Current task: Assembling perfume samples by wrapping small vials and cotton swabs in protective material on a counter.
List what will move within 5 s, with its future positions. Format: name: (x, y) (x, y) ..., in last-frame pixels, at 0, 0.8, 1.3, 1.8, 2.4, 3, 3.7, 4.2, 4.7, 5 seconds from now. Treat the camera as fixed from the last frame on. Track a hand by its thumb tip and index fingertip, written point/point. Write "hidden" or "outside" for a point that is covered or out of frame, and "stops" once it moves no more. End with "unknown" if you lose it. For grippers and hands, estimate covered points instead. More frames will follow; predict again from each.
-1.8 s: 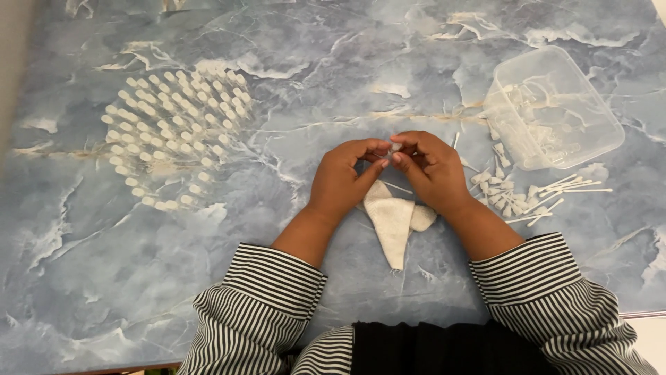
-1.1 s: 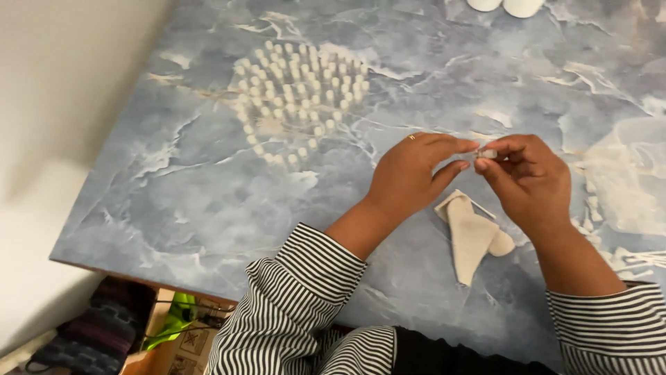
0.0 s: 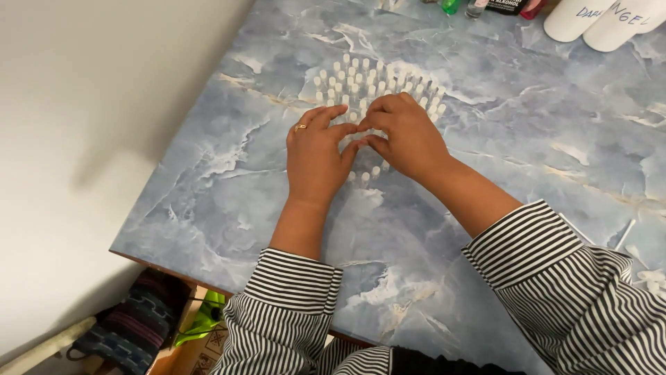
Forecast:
left hand: (355, 142)/(356, 130) (360, 139)/(363, 124) (524, 185)/(535, 179) (578, 213)/(595, 184) (571, 219)/(583, 195) (639, 213)/(663, 191) outside outside outside outside
right hand: (365, 138)/(364, 131) (370, 143)/(367, 131) (536, 163)/(543, 146) (560, 210)/(561, 198) (559, 215)/(559, 205) (608, 207)/(610, 193) outside outside outside outside

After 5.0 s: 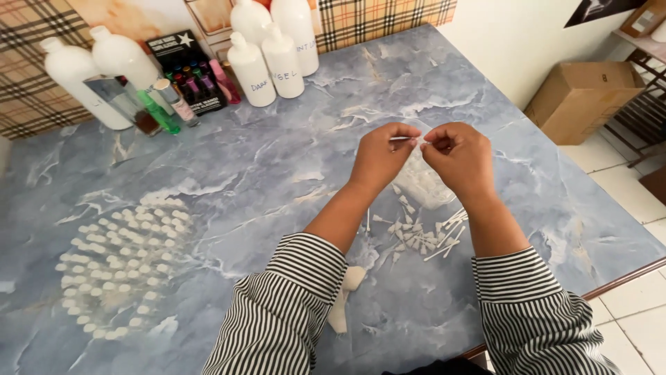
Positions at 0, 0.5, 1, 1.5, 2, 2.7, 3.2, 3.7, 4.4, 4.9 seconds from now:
small clear vial: (420, 141) (337, 186) (306, 211) (308, 213) (311, 219) (312, 217) (311, 216) (309, 217) stops
white cotton swab: (402, 139) hidden hidden hidden hidden hidden hidden (293, 223) (294, 223) hidden
left hand: (412, 142)/(417, 131) (334, 183)/(333, 169) (301, 220)/(296, 203) (308, 224)/(298, 206) (309, 228)/(296, 208) (309, 226)/(305, 210) (308, 226)/(304, 210) (306, 226)/(302, 213) (305, 225)/(302, 209) (301, 223)/(301, 206)
right hand: (423, 144)/(430, 140) (340, 190)/(346, 181) (313, 228)/(313, 208) (317, 227)/(316, 201) (320, 219)/(318, 209) (317, 221)/(319, 204) (315, 222)/(316, 206) (316, 221)/(314, 212) stops

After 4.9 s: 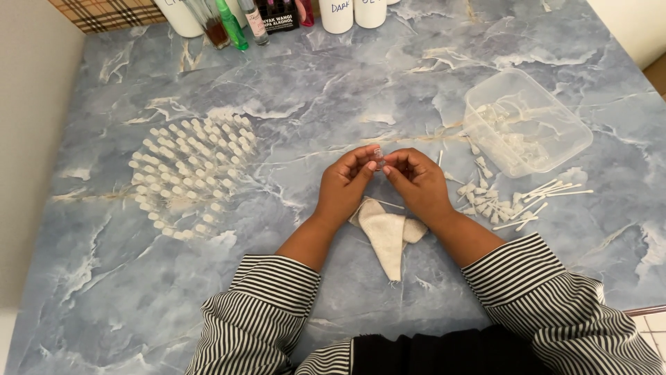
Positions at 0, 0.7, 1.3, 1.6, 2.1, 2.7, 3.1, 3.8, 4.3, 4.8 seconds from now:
left hand: (374, 162)/(377, 145) (386, 171)/(380, 157) (376, 167)/(369, 149) (376, 167)/(370, 146) (378, 165)/(377, 147) (376, 163)/(378, 146) (378, 164)/(380, 148) (377, 166)/(378, 148) (380, 168)/(379, 146) (385, 172)/(377, 145)
right hand: (384, 167)/(385, 156) (383, 168)/(387, 157) (388, 164)/(385, 151) (389, 165)/(387, 151) (388, 164)/(394, 145) (380, 173)/(390, 144) (382, 172)/(391, 143) (379, 175)/(385, 150) stops

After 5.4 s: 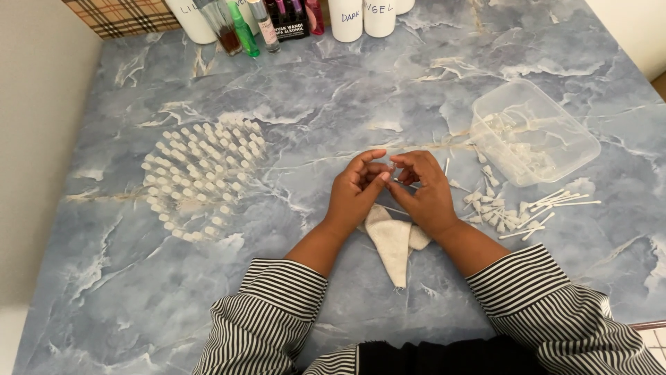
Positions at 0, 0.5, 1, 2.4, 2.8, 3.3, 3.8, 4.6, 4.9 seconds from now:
left hand: (386, 175)/(384, 151) (387, 176)/(378, 153) (387, 177)/(382, 155) (395, 179)/(391, 162) stops

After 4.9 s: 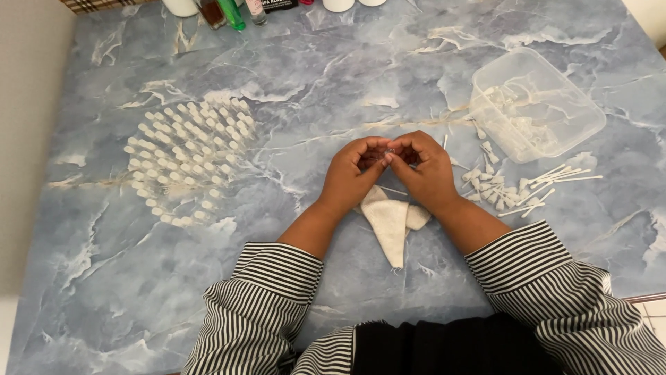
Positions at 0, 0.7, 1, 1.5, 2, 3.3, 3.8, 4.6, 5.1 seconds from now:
left hand: (393, 159)/(390, 142) (380, 154)/(374, 132) (378, 152)/(371, 132) (379, 153)/(372, 129) (385, 151)/(382, 135) (384, 152)/(381, 133) (390, 157)/(385, 138) (385, 151)/(386, 139) (383, 150)/(386, 136)

